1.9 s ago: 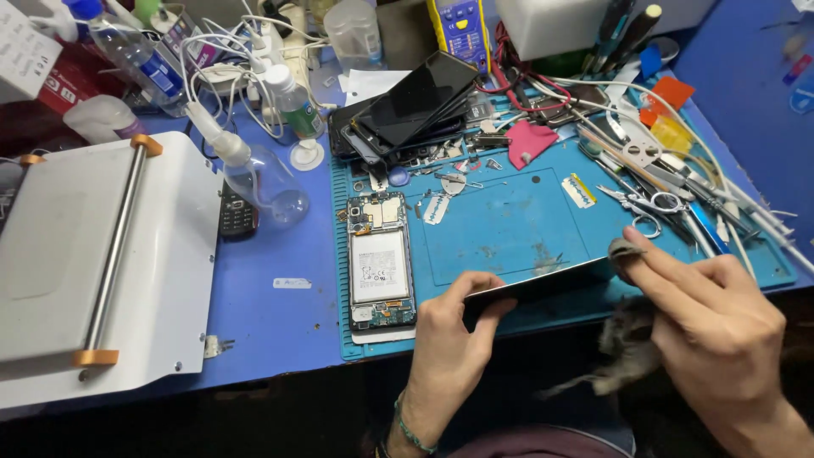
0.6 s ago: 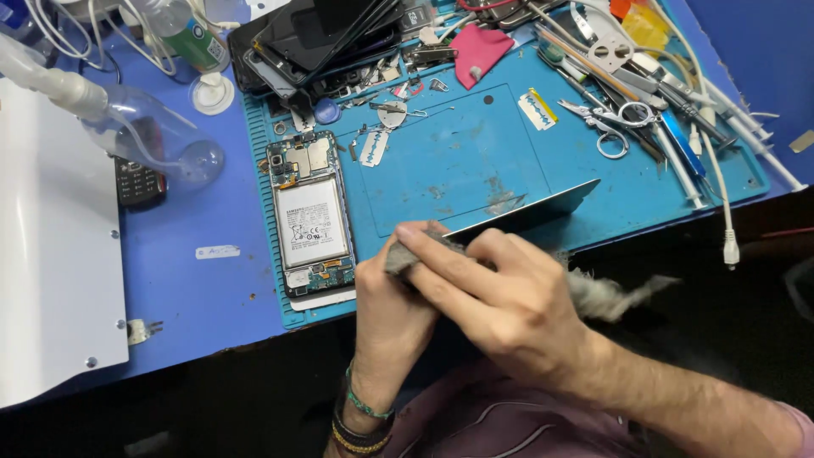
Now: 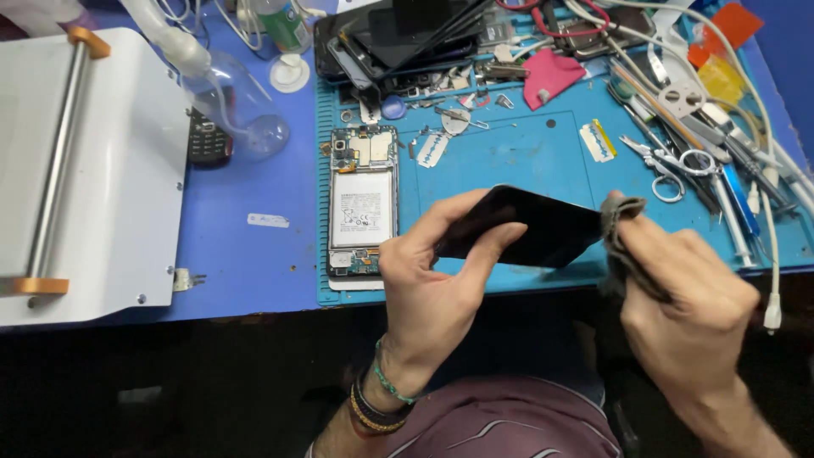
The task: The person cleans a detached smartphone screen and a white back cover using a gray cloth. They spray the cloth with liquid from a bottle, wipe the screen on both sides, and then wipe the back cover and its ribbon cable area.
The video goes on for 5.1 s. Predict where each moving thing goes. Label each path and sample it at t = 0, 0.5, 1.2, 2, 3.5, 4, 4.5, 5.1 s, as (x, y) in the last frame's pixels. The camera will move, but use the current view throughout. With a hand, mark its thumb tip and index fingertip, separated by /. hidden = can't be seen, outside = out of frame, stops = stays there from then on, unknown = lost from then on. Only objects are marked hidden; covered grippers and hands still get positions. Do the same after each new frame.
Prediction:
smartphone screen panel with orange ribbon cable: (524, 229) (583, 210) (596, 211) (578, 207) (580, 219) (616, 200) (581, 225) (584, 225)
gray cloth: (623, 242) (610, 243) (655, 201) (613, 233) (616, 196) (703, 186) (638, 231) (631, 271)
left hand: (515, 239)/(498, 196) (595, 214)/(602, 178) (600, 219)/(609, 187) (589, 216)/(588, 179) (587, 240)/(595, 195) (548, 237)/(575, 190) (528, 249)/(559, 213) (539, 248)/(558, 233)
right hand: (632, 257)/(617, 212) (613, 266)/(604, 215) (648, 234)/(652, 194) (612, 262)/(608, 208) (632, 222)/(611, 200) (699, 212)/(697, 154) (641, 253)/(654, 205) (664, 260)/(628, 215)

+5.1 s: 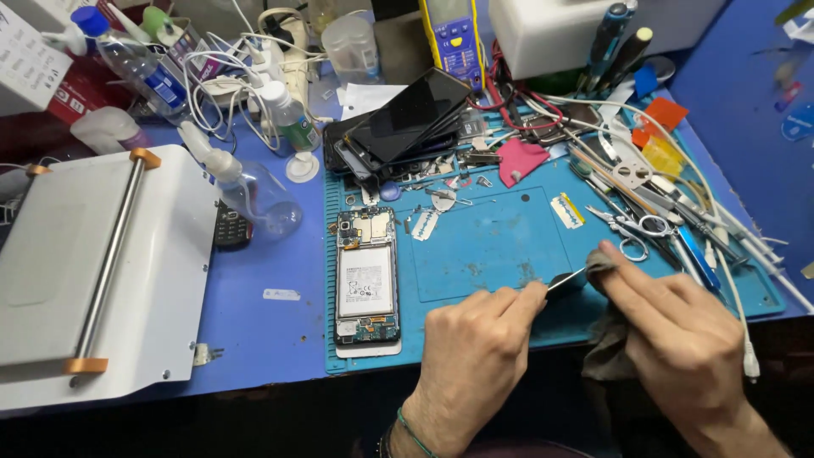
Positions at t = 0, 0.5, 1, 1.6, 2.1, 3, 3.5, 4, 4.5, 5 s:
smartphone screen panel with orange ribbon cable: (557, 285) (559, 292) (554, 304) (547, 323) (519, 309) (496, 266) (585, 304) (521, 266) (525, 278) (508, 308)
gray cloth: (608, 324) (603, 332) (602, 371) (618, 353) (569, 296) (578, 364) (659, 328) (562, 329) (645, 304) (651, 303)
left hand: (523, 305)/(536, 292) (523, 316)/(537, 298) (565, 344)/(576, 322) (506, 306)/(527, 284) (503, 290)/(509, 257) (492, 289)/(459, 263) (534, 320)/(539, 284) (508, 291)/(495, 250) (511, 307)/(502, 258) (517, 354)/(470, 268)
right hand: (636, 314)/(597, 275) (637, 326)/(603, 287) (610, 331)/(594, 335) (600, 299)/(578, 294) (597, 287)/(567, 262) (601, 338)/(584, 311) (650, 248)/(642, 245) (578, 343)/(567, 341) (679, 262)/(655, 231) (685, 286)/(674, 253)

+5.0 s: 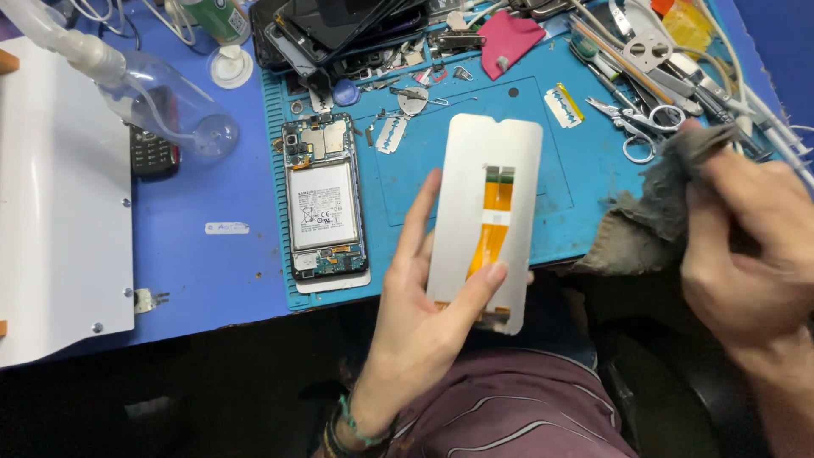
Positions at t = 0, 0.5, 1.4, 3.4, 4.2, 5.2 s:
smartphone screen panel with orange ribbon cable: (485, 223) (455, 253) (450, 257) (451, 258) (540, 223) (408, 158)
gray cloth: (655, 204) (620, 211) (478, 179) (434, 139) (589, 161) (568, 228)
left hand: (494, 277)/(436, 176) (509, 354)/(436, 226) (439, 293)/(453, 271) (448, 301)/(455, 275) (497, 287)/(518, 267) (328, 154)/(406, 64)
right hand: (701, 179)/(695, 138) (635, 205)/(640, 180) (527, 210)/(477, 183) (459, 158)/(434, 117) (587, 216)/(599, 147) (594, 234)/(601, 224)

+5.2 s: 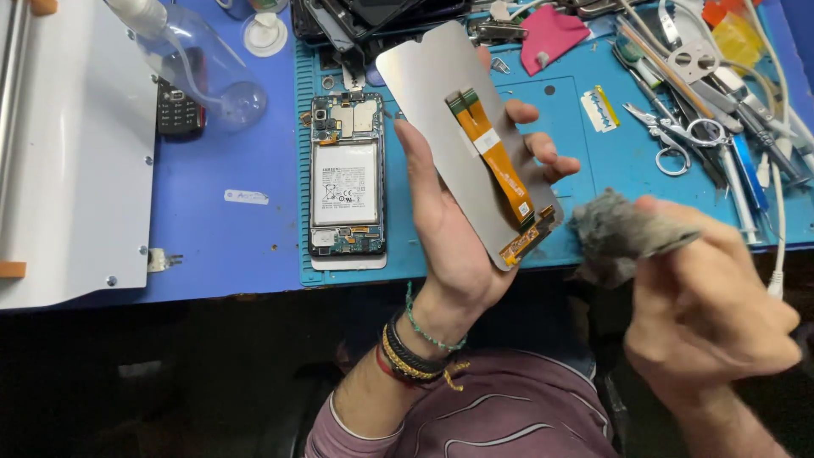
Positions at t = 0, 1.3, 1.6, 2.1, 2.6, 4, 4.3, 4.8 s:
smartphone screen panel with orange ribbon cable: (468, 146) (417, 149) (396, 156) (377, 157) (366, 157) (414, 161) (407, 165) (392, 155)
gray cloth: (617, 235) (513, 249) (509, 261) (504, 268) (515, 273) (496, 252) (503, 263) (524, 253)
left hand: (392, 132)/(478, 51) (355, 191)/(431, 67) (335, 196)/(412, 67) (323, 197)/(390, 73) (299, 188)/(377, 67) (351, 173)/(421, 76) (336, 171)/(412, 77) (321, 171)/(396, 63)
right hand: (643, 244)/(653, 235) (517, 282)/(511, 279) (514, 293)/(509, 284) (516, 294)/(502, 277) (544, 290)/(516, 280) (521, 289)/(494, 265) (522, 305)/(501, 281) (536, 287)/(517, 274)

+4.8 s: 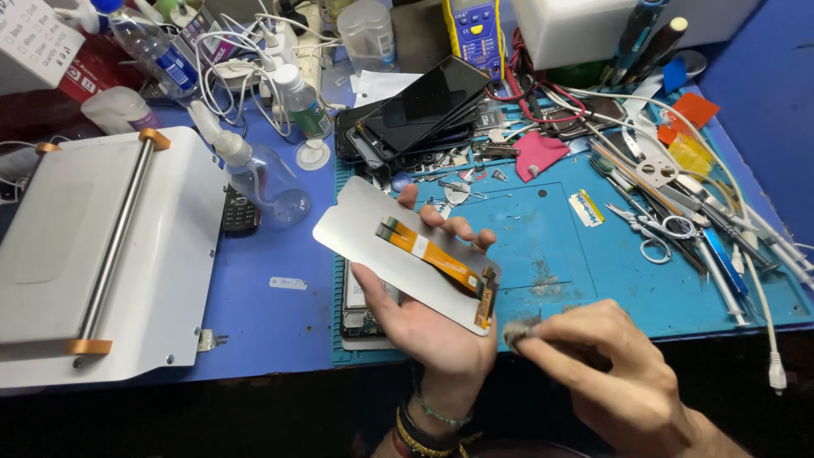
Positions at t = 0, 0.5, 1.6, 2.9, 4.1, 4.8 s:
smartphone screen panel with orange ribbon cable: (410, 254) (411, 252) (386, 264) (386, 264) (392, 262) (409, 277)
gray cloth: (521, 333) (549, 336) (500, 337) (491, 330) (538, 349) (499, 334)
left hand: (356, 268)/(412, 191) (349, 255)/(413, 194) (346, 315)/(389, 208) (345, 306)/(384, 207) (325, 282)/(387, 202) (348, 282)/(406, 214)
right hand: (535, 364)/(517, 352) (560, 329)/(546, 328) (544, 373)/(496, 348) (526, 359)/(485, 338) (566, 333)/(543, 327) (516, 338)/(505, 333)

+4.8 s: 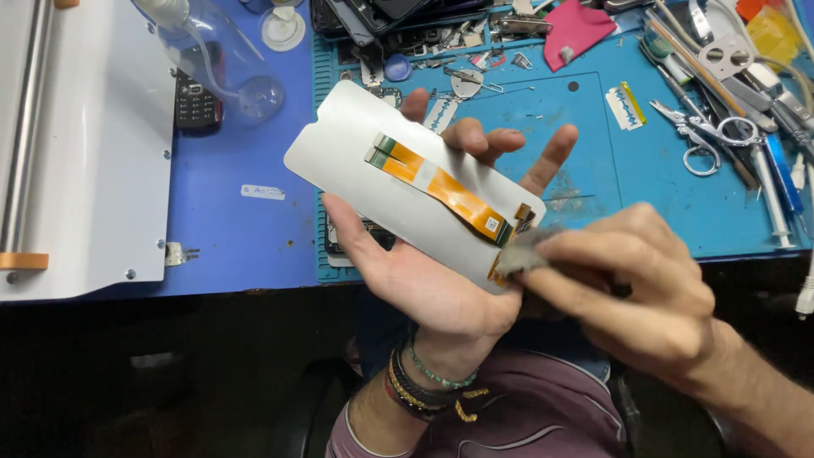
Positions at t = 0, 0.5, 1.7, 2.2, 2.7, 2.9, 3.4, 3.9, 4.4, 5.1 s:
smartphone screen panel with orange ribbon cable: (415, 186) (424, 188) (425, 189) (455, 177) (477, 185) (494, 199) (502, 220) (506, 225) (532, 187) (520, 229)
gray cloth: (524, 258) (607, 236) (576, 252) (569, 229) (606, 239) (566, 216) (628, 192) (651, 238) (617, 273) (630, 287)
left hand: (332, 191)/(414, 93) (327, 174)/(418, 88) (330, 179)/(441, 87) (380, 162)/(518, 96) (402, 166)/(531, 95) (432, 168)/(545, 100) (434, 180)/(550, 126) (473, 185)/(488, 104) (554, 213)/(446, 125) (484, 178)/(519, 117)
right hand: (544, 264)/(533, 259) (643, 224)/(623, 211) (576, 233)/(574, 230) (580, 239)/(569, 239) (628, 234)/(616, 225) (575, 236)/(553, 218) (682, 103)/(655, 54) (708, 236)/(718, 183) (614, 255)/(612, 217) (616, 237)/(595, 209)

